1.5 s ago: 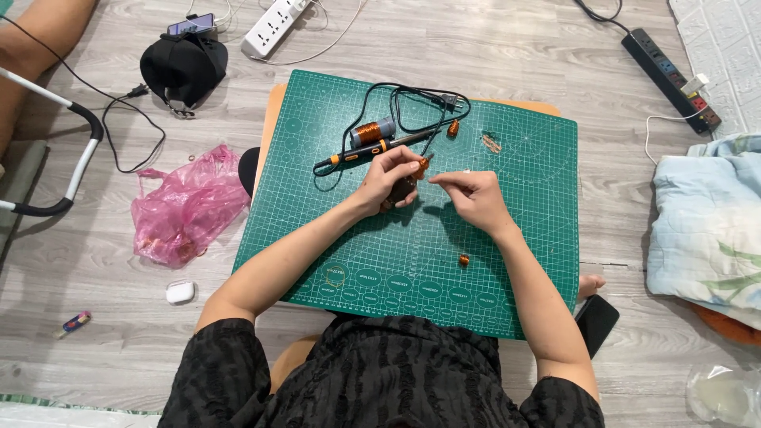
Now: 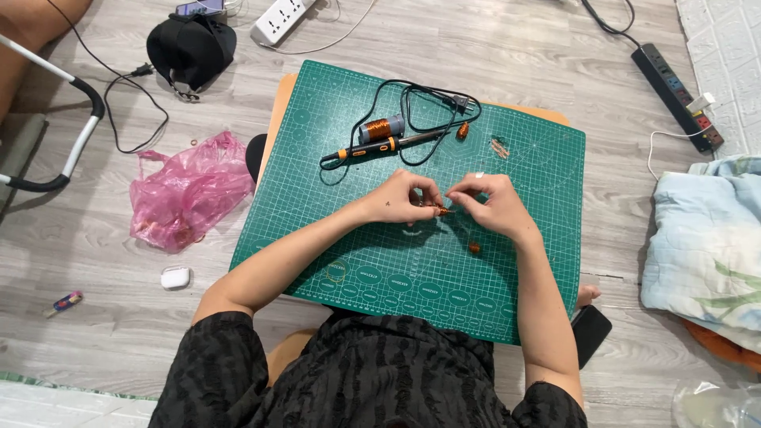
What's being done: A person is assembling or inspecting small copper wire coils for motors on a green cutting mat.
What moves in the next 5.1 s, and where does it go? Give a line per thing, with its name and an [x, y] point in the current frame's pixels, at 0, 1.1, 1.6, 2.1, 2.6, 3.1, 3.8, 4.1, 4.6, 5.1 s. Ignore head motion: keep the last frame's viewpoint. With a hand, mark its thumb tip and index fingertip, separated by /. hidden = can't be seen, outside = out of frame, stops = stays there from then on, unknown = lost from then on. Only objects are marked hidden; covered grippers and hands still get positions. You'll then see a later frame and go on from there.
dark-handled tool with copper winding: [428, 207] [427, 207] [426, 207] [420, 187] [418, 191] [430, 212] [421, 186] [419, 186] [420, 200] [427, 212]
left hand: [437, 212]/[440, 207] [435, 218]/[447, 195] [437, 221]/[447, 195] [433, 178]/[438, 173] [430, 179]/[437, 176] [439, 219]/[441, 206] [431, 179]/[434, 172] [430, 178]/[433, 171] [433, 195]/[438, 189] [436, 220]/[445, 186]
right hand: [449, 193]/[445, 195] [447, 187]/[446, 190] [447, 182]/[443, 187] [443, 187]/[439, 191] [443, 187]/[434, 184] [441, 192]/[444, 192] [449, 189]/[442, 191] [450, 190]/[437, 190] [444, 199]/[432, 200] [439, 194]/[443, 192]

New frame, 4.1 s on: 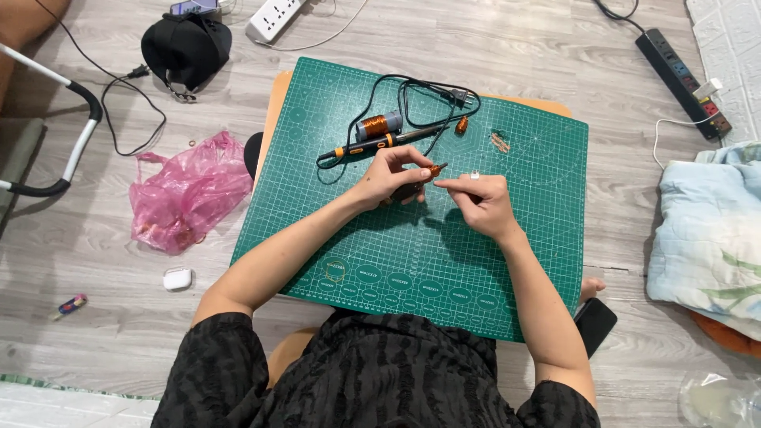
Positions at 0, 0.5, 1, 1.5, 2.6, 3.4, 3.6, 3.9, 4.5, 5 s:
dark-handled tool with copper winding: [419, 182] [419, 197] [427, 208] [426, 199] [423, 202] [427, 205] [426, 206] [428, 205] [419, 179] [421, 196]
left hand: [429, 174]/[432, 167] [433, 191]/[438, 185] [436, 217]/[445, 182] [439, 205]/[440, 198] [433, 200]/[436, 195] [435, 213]/[439, 194] [436, 219]/[444, 193] [439, 216]/[440, 205] [430, 175]/[431, 166] [433, 193]/[434, 186]

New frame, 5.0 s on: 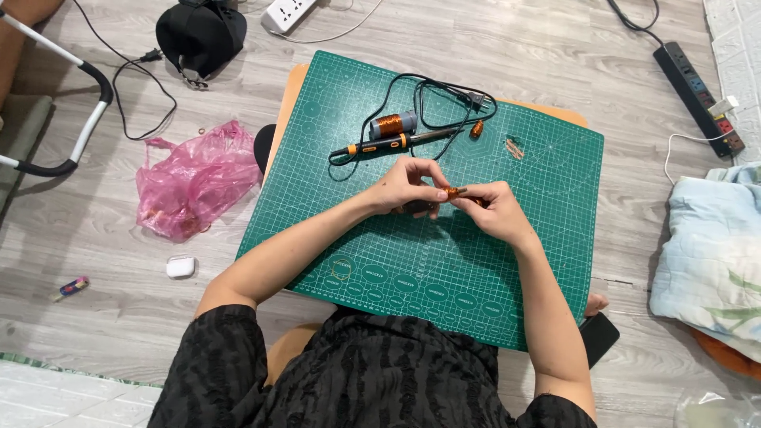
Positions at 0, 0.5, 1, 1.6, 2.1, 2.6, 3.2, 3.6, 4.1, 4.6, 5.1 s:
dark-handled tool with copper winding: [434, 199] [437, 207] [441, 208] [443, 210] [442, 209] [442, 189] [442, 187] [440, 185] stops
small copper wire spool: hidden hidden hidden hidden [474, 194] [483, 183] [492, 174] stops
left hand: [446, 196]/[448, 189] [450, 207]/[452, 202] [453, 215]/[455, 207] [453, 219]/[456, 198] [456, 219]/[455, 209] [454, 192]/[455, 185] [451, 190]/[454, 186] [453, 188]/[455, 185] [451, 181]/[452, 179] stops
right hand: [457, 200]/[445, 202] [454, 197]/[446, 199] [456, 197]/[449, 198] [456, 192]/[452, 190] [455, 185]/[462, 186] [473, 172]/[475, 175] [487, 171]/[481, 163] [478, 169]/[482, 163] [477, 170]/[492, 155] [485, 168]/[491, 160] [499, 163]/[495, 159]

